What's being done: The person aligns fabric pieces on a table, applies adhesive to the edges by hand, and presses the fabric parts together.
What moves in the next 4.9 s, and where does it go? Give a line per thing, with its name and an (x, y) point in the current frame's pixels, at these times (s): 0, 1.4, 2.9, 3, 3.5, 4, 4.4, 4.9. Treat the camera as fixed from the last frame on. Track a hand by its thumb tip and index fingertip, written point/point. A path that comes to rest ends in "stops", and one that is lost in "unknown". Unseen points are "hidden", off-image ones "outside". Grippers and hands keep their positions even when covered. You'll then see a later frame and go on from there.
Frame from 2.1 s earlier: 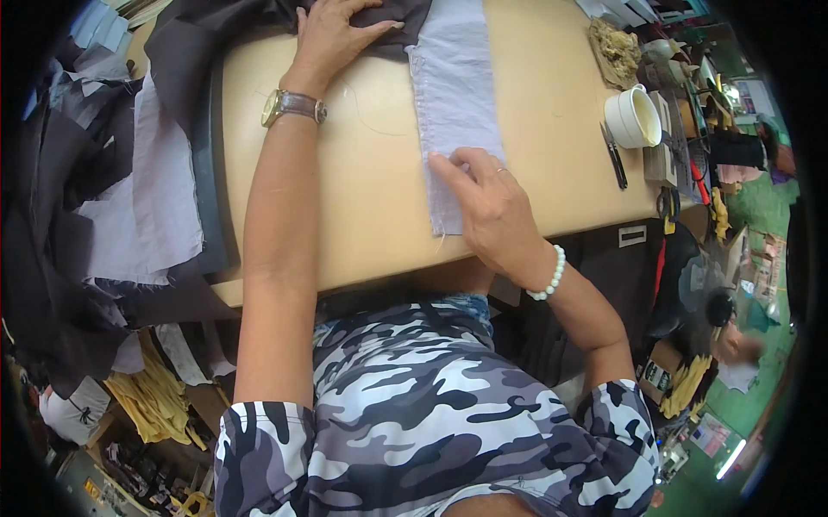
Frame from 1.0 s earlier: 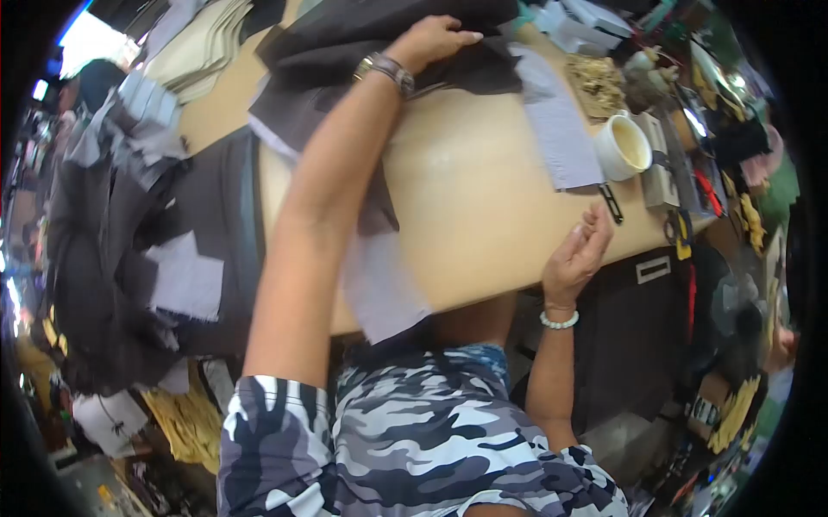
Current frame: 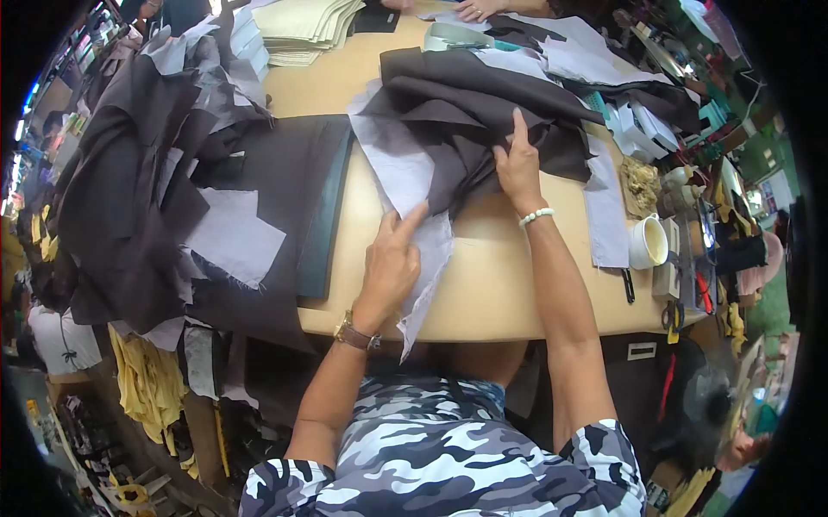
dark fabric panel with lavender lining strips: (466, 116) (470, 131) (473, 122) (471, 119) (473, 111) (468, 113) (476, 104) (480, 107)
left hand: (410, 245)/(413, 206) (449, 230)/(460, 187) (457, 191)/(468, 152) (448, 169)/(465, 135) (447, 132)/(456, 92) (435, 195)/(445, 203) (426, 159)/(428, 156) (442, 164)/(451, 160)
right hand: (497, 145)/(517, 106) (524, 181)/(550, 143) (442, 274)/(500, 226) (437, 274)/(496, 225) (437, 267)/(477, 216) (439, 268)/(484, 222) (432, 270)/(464, 219) (570, 272)/(591, 242)

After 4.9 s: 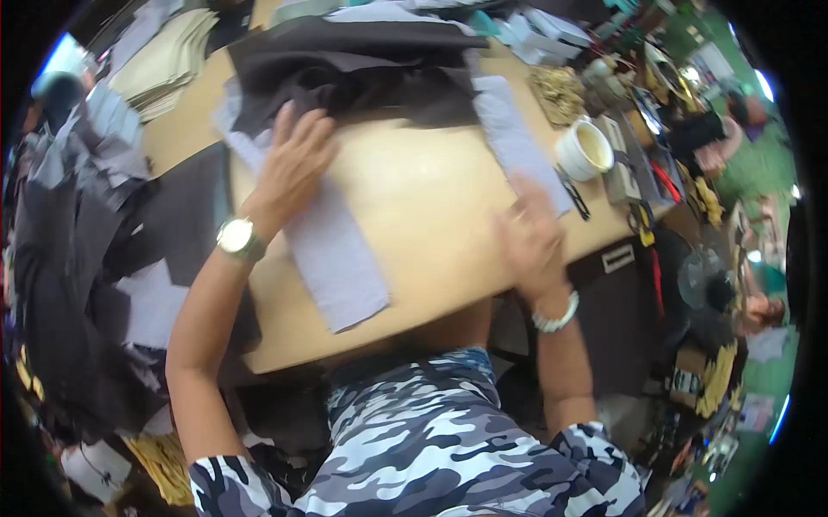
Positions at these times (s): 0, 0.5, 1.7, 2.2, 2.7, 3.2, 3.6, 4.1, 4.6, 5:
left hand: (317, 154)/(324, 145) (317, 179)/(325, 153) (320, 202)/(308, 150) (320, 204)/(307, 151) (321, 204)/(307, 151) (323, 220)/(304, 153) (324, 221)/(305, 149) (322, 231)/(305, 149) (283, 211)/(303, 125) (291, 221)/(285, 185)
right hand: (497, 219)/(512, 177) (577, 160)/(597, 151) (353, 176)/(318, 164) (340, 184)/(316, 165) (335, 175)/(317, 165) (352, 201)/(328, 192) (339, 186)/(317, 179) (351, 201)/(331, 198) (593, 158)/(602, 143) (588, 157)/(598, 151)

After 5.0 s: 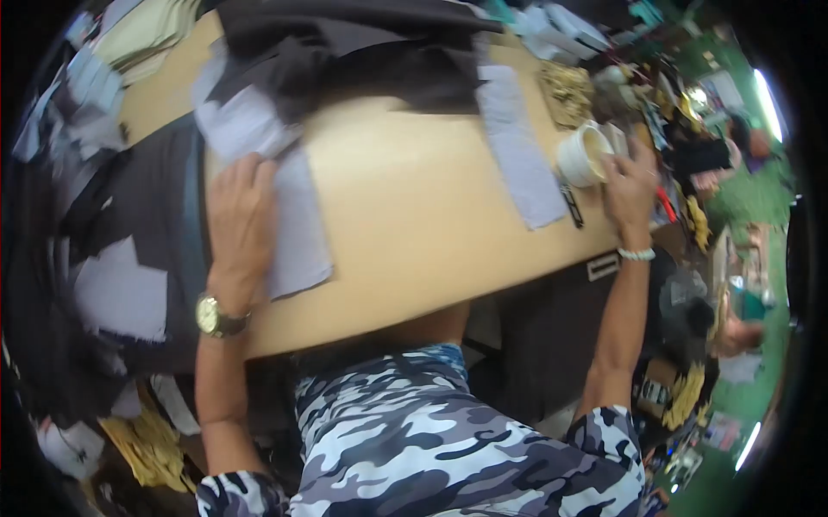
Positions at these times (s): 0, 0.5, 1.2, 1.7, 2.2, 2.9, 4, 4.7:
dark fabric panel with lavender lining strips: (343, 52) (344, 55) (349, 51) (349, 51) (349, 51) (349, 51) (349, 51) (389, 34)
left hand: (270, 201)/(267, 161) (280, 235)/(268, 141) unknown
right hand: (599, 164)/(608, 159) (434, 174)/(397, 167) (326, 205)/(295, 207) (318, 184)/(289, 181) (321, 243)/(289, 237) (322, 279)/(297, 264) (304, 308)/(306, 271) (504, 94)/(543, 63)

